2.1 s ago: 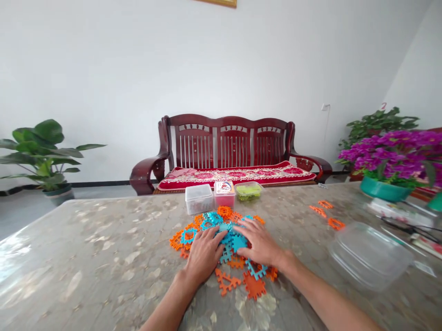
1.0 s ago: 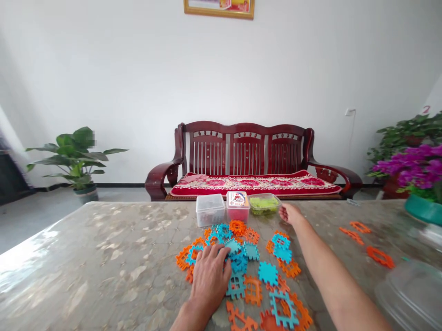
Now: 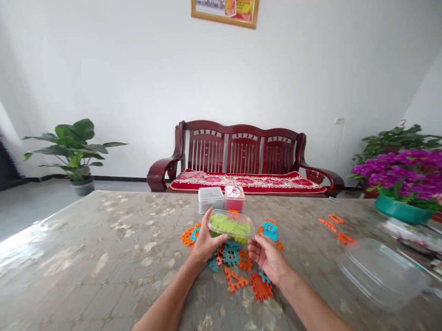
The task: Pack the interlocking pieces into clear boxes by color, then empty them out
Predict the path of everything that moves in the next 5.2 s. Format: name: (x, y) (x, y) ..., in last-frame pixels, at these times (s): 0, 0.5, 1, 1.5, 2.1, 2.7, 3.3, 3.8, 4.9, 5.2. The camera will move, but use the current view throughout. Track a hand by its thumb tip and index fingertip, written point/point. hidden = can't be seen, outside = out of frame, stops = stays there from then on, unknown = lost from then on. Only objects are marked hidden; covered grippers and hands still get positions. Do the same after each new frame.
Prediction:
clear rounded plastic container: (230, 228) (227, 229) (228, 233) (227, 236) (236, 240) (242, 244) (225, 224) (229, 218) (238, 231) (234, 232)
clear rounded container lid: (231, 221) (227, 222) (228, 225) (230, 227) (251, 209) (251, 208) (254, 209) (256, 208) (239, 223) (236, 225)
bunch of green interlocking pieces: (229, 226) (227, 227) (228, 232) (227, 235) (238, 236) (245, 236) (232, 221) (243, 238) stops
left hand: (227, 234)/(212, 209) (223, 235)/(212, 214) (220, 236)/(215, 215) (223, 239)/(214, 210) (233, 251)/(220, 209) (229, 226)/(223, 219) (213, 223)/(217, 210) (224, 230)/(228, 218) unknown

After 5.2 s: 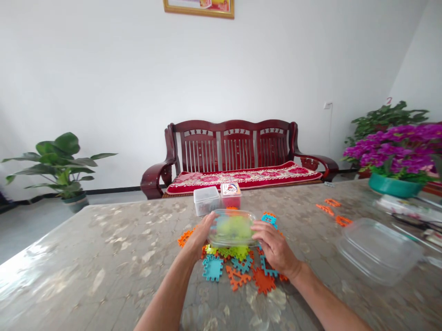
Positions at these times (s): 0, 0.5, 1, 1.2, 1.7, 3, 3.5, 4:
clear rounded plastic container: (232, 230) (241, 236) (246, 238) (247, 240) (251, 239) (358, 223) (381, 233) (374, 232)
clear rounded container lid: (233, 223) (241, 232) (246, 234) (248, 236) (251, 234) (359, 214) (382, 226) (376, 226)
bunch of green interlocking pieces: (233, 238) (233, 238) (233, 238) (233, 238) (233, 238) (233, 238) (233, 238) (243, 236)
left hand: (214, 213)/(219, 216) (226, 224)/(227, 217) (227, 219)/(232, 218) (228, 223)/(233, 220) (242, 237)/(240, 221) (205, 223)/(204, 217) (203, 227)/(205, 222) (232, 239)/(228, 227)
right hand: (260, 240)/(252, 241) (264, 224)/(260, 218) unknown

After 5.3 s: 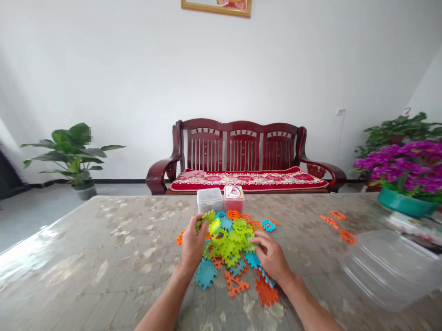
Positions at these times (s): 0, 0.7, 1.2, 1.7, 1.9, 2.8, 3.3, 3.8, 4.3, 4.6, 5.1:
bunch of green interlocking pieces: (229, 240) (232, 261) stops
clear hinged box with picture label: (233, 199) (234, 199) (234, 199) (239, 202) (239, 202) (235, 208) (244, 198) (222, 227) (222, 230) (223, 231) (224, 234)
bunch of red interlocking pieces: (233, 205) (233, 205) (233, 206) (237, 208) (237, 208) (235, 214) (241, 203) (220, 239) (222, 242) (221, 243) (223, 240)
pile of orange and blue interlocking pieces: (235, 264) (234, 275) stops
left hand: (206, 222)/(205, 219) (218, 243)/(219, 234) (214, 241)/(219, 234) (213, 241)/(218, 238) (212, 240)/(218, 239) (210, 237)/(215, 237) (212, 236)/(215, 231) (222, 243)/(206, 207) unknown

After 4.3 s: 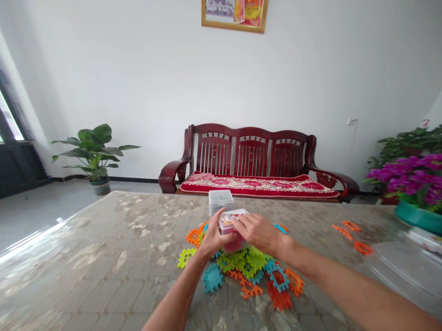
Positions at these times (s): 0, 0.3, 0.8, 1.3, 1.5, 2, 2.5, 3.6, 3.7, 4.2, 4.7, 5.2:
clear hinged box with picture label: (234, 230) (235, 231) (236, 234) (235, 232) (236, 232) (239, 233) (241, 232) (244, 222) (243, 221) (239, 221) (244, 220) (240, 208)
bunch of red interlocking pieces: (234, 242) (233, 243) (236, 240) (235, 241) (235, 241) (238, 241) (239, 232) (241, 224) (239, 224) (234, 225) (243, 239) (242, 248)
right hand: (241, 231)/(232, 222) (238, 227)/(230, 218) (246, 229)/(236, 219) (240, 223)/(230, 214) (243, 228)/(231, 214) (244, 222)/(236, 217) (251, 210)/(248, 211) (261, 195)/(257, 193) (262, 196)/(257, 195) (268, 211)/(261, 209) (273, 213)/(264, 209) (289, 206)/(269, 199)

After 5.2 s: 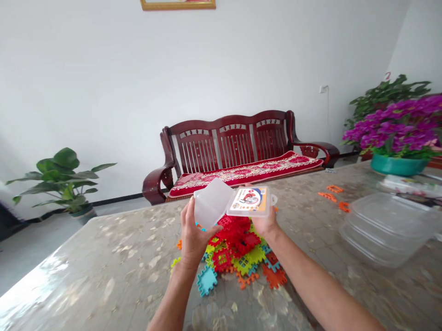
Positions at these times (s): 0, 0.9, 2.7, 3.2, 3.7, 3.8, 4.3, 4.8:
clear hinged box with picture label: (220, 203) (223, 213) (324, 206) stops
left hand: (220, 223)/(192, 198) (214, 211)/(223, 213) (200, 221)/(200, 215) (200, 233)/(201, 227) (201, 234)/(204, 229) (202, 234)/(205, 229) (201, 234)/(205, 230) (200, 233)/(199, 225)
right hand: (266, 189)/(248, 186) (231, 221)/(228, 196) (324, 169)/(321, 166) (229, 206)/(224, 196) (211, 205)/(208, 198) (211, 205)/(209, 199) (206, 203)/(206, 199) (209, 206)/(207, 202)

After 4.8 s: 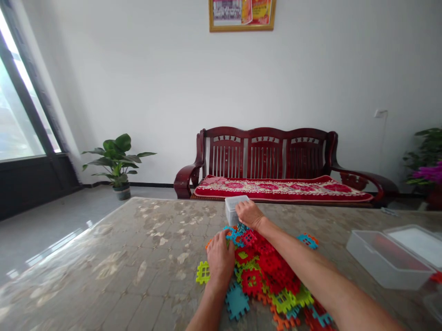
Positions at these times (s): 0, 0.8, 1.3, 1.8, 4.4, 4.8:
plain clear hinged box: (238, 210) (241, 228) (247, 235) (247, 234) (259, 226) (259, 230)
bunch of gray interlocking pieces: (235, 216) (239, 231) (246, 238) (246, 237) (255, 224) (257, 226)
left hand: (229, 242)/(229, 232) (242, 234)/(218, 214) unknown
right hand: (240, 215)/(238, 210) (250, 227)/(245, 222) (255, 229)/(248, 221) (256, 226)/(249, 216) (271, 204)/(272, 203) (282, 210)/(280, 208)

